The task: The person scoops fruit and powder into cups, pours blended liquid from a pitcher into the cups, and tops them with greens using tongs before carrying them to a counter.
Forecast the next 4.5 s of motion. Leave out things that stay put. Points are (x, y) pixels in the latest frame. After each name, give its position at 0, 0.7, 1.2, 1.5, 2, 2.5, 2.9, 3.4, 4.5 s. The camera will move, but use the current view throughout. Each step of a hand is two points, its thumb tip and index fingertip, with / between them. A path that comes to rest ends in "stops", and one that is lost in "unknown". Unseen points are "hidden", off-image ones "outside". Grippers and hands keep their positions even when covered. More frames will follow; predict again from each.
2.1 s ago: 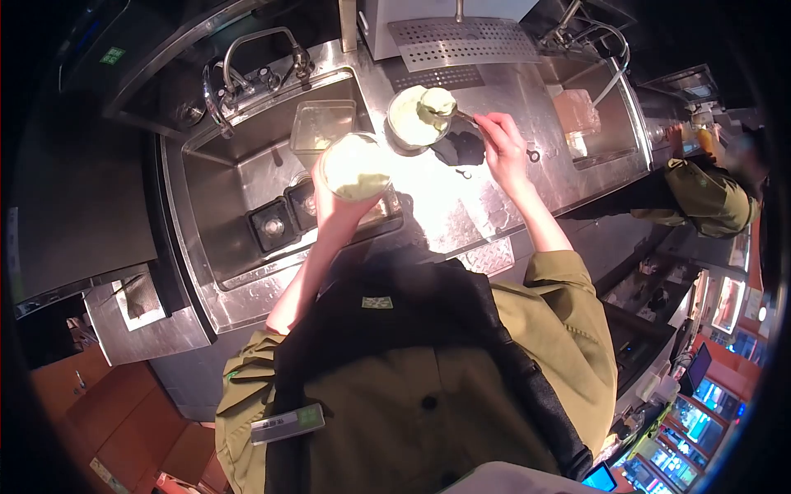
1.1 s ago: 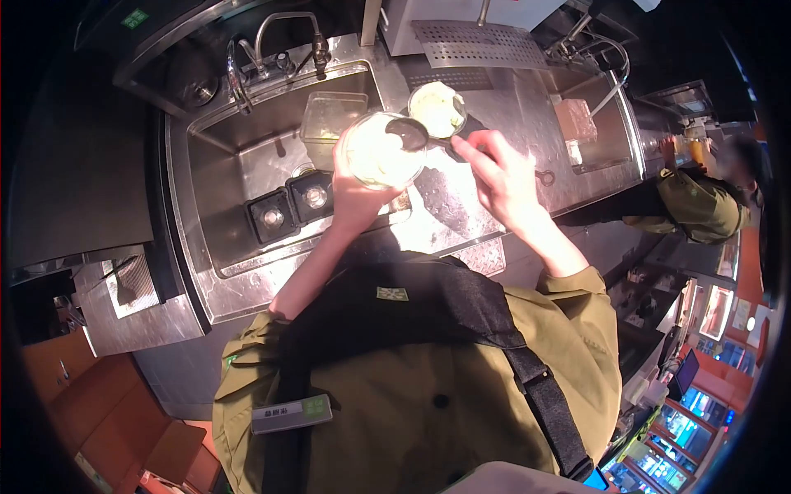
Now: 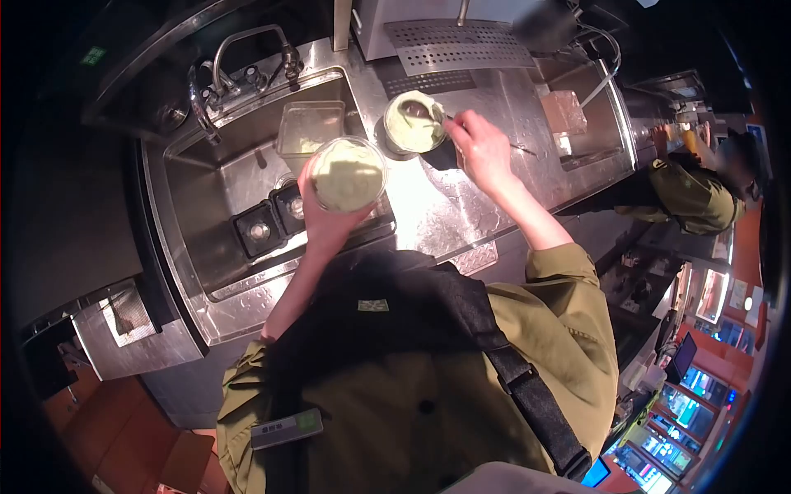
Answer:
clear cup of green drink with cream topping: (347, 174) (336, 173) (347, 170) (359, 165) (354, 164) (320, 174) (206, 270) (212, 279) (563, 394)
clear cup of green drink with cream topping: (413, 123) (413, 123) (413, 123) (413, 123) (413, 123) (413, 123) (413, 123) (410, 128) (543, 442)
long metal spoon: (460, 127) (471, 142) (456, 148) (425, 175) (471, 134) (470, 144) (373, 162) (268, 192) hidden
left hand: (372, 201)/(318, 154) (364, 198)/(306, 155) (376, 198)/(314, 151) (390, 192)/(328, 142) (381, 189)/(321, 146) (349, 200)/(285, 164) (238, 277)/(178, 274) (237, 288)/(184, 283) (548, 407)/(575, 379)
right hand: (462, 138)/(453, 123) (466, 154)/(464, 144) (476, 159)/(461, 142) (447, 182)/(428, 167) (481, 147)/(469, 129) (482, 158)/(469, 136) (315, 192)/(303, 173) (382, 158)/(444, 124) (529, 432)/(544, 443)

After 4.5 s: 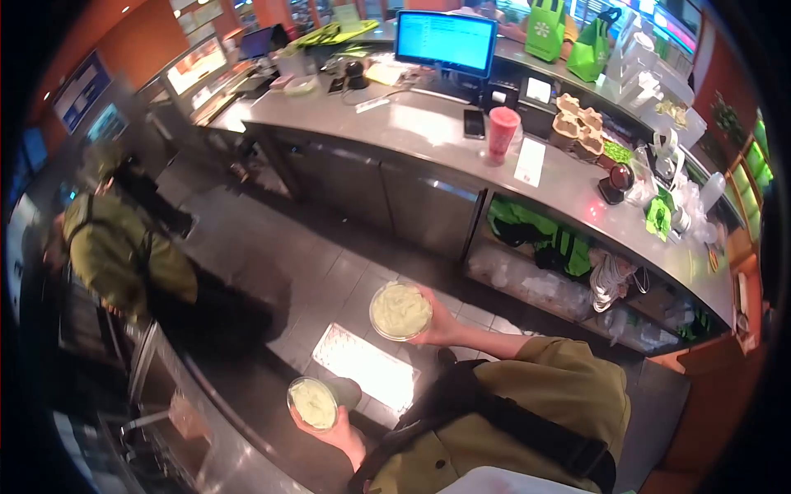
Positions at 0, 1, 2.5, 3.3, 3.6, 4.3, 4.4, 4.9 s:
clear cup of green drink with cream topping: (316, 401) (193, 150) (133, 139) (110, 176) (108, 186) stops
clear cup of green drink with cream topping: (400, 311) (223, 121) (137, 128) (109, 178) (106, 187) stops
left hand: (342, 407)/(292, 406) (201, 150)/(184, 155) (136, 135)/(130, 142) (113, 174)/(109, 178) (110, 184)/(106, 187) (107, 189)/(107, 188) stops
right hand: (404, 341)/(406, 285) (224, 135)/(233, 116) (139, 132)/(141, 126) (112, 179)/(109, 180) (110, 187)/(105, 190) (92, 195)/(88, 196) (91, 197)/(88, 198) (100, 198)/(98, 202)

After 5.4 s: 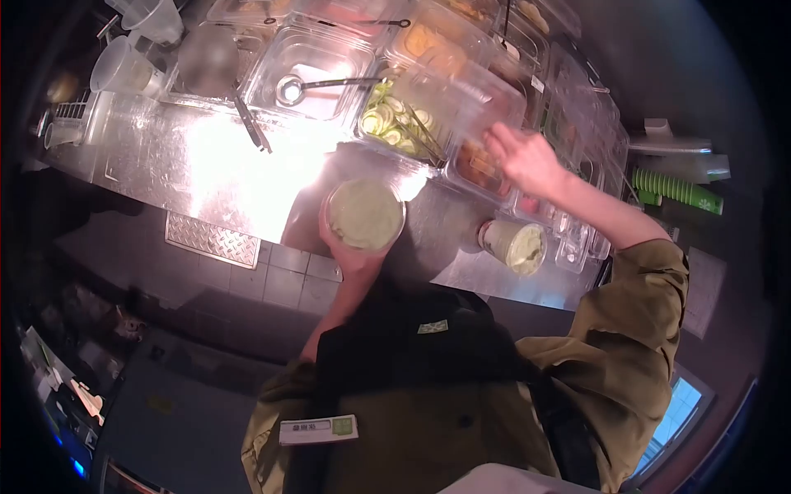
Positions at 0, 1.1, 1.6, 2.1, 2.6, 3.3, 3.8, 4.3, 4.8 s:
clear cup of green drink with cream topping: (365, 214) (404, 214) (456, 216) (456, 215) (450, 216) (439, 216) stops
metal tongs: hidden (629, 190) (593, 171) (585, 257) (641, 209) (605, 164) (595, 175) stops
clear plastic container lid: (455, 109) (440, 50) stops
left hand: (400, 228)/(328, 201) (421, 221)/(381, 211) (470, 224)/(441, 213) (478, 226)/(430, 215) (468, 222)/(428, 214) (454, 225)/(423, 216) stops
right hand: (498, 155)/(487, 132) (633, 205)/(638, 198) (603, 179)/(602, 177) (606, 256)/(604, 247) (644, 224)/(647, 215) (609, 175)/(609, 170) (603, 185)/(601, 178) (607, 190)/(606, 185) (606, 188)/(606, 187)

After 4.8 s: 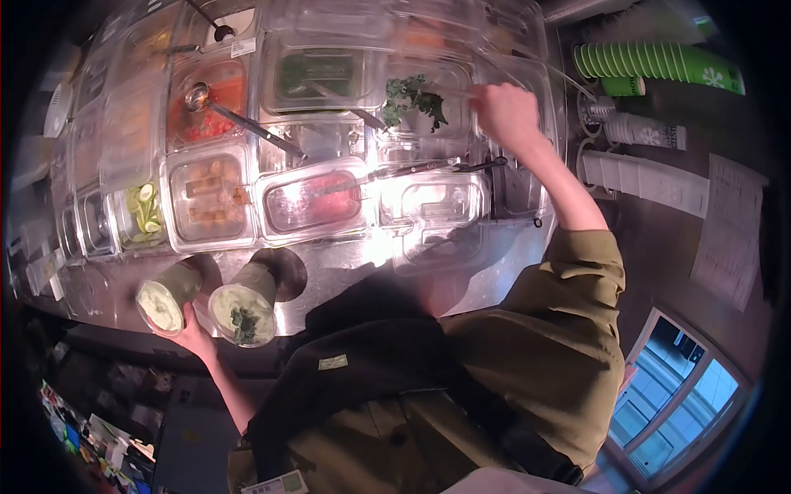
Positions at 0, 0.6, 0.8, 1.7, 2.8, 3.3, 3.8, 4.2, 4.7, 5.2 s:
clear cup of green drink with cream topping: (164, 303) (164, 302) (164, 302) (163, 302) (167, 300) (155, 323) (161, 308) (164, 358) (189, 440) (170, 452)
clear cup of green drink with cream topping: (243, 311) (243, 311) (243, 311) (243, 311) (243, 311) (243, 311) (243, 311) (243, 311) (243, 311) (199, 341)
metal tongs: (452, 93) (435, 101) (422, 87) (471, 98) (438, 78) (150, 338) (456, 98) hidden hidden hidden
right hand: (472, 105)/(477, 103) (451, 117)/(447, 110) (445, 99)/(443, 98) (481, 112)/(486, 100) (472, 122)/(473, 99) (171, 330)/(142, 327) (486, 127)/(498, 110) (285, 345)/(210, 322) (251, 349)/(240, 298) (210, 363)/(187, 334)

